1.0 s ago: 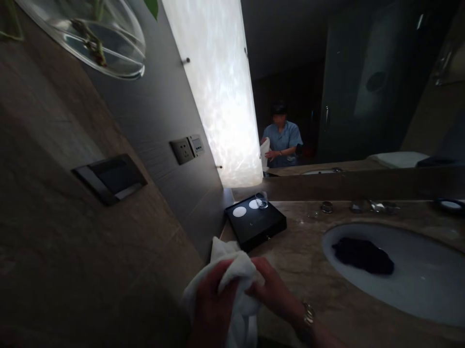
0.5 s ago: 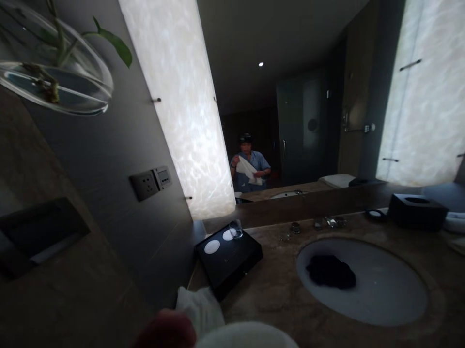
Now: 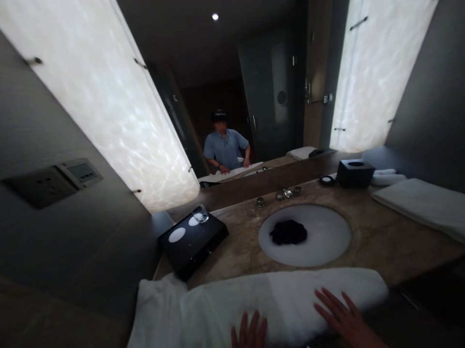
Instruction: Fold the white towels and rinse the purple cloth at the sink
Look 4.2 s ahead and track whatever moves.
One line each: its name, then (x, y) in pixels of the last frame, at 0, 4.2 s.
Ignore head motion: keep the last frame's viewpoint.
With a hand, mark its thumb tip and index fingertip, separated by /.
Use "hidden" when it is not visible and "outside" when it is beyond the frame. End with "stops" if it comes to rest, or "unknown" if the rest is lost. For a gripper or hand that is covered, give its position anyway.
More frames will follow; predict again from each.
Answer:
white hand towel: (283, 302) (332, 269)
left hand: (256, 341)/(261, 316) (233, 312)/(230, 312)
right hand: (341, 336)/(312, 302) (415, 230)/(411, 238)

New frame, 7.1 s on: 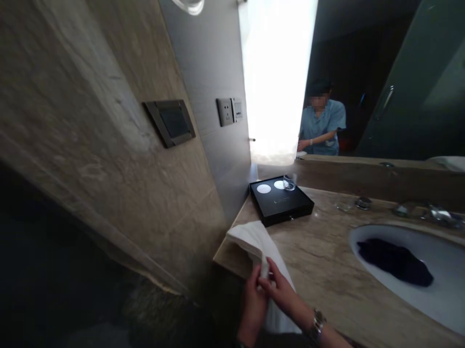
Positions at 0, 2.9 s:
white hand towel: (267, 266) outside
right hand: (262, 275)/(264, 260) outside

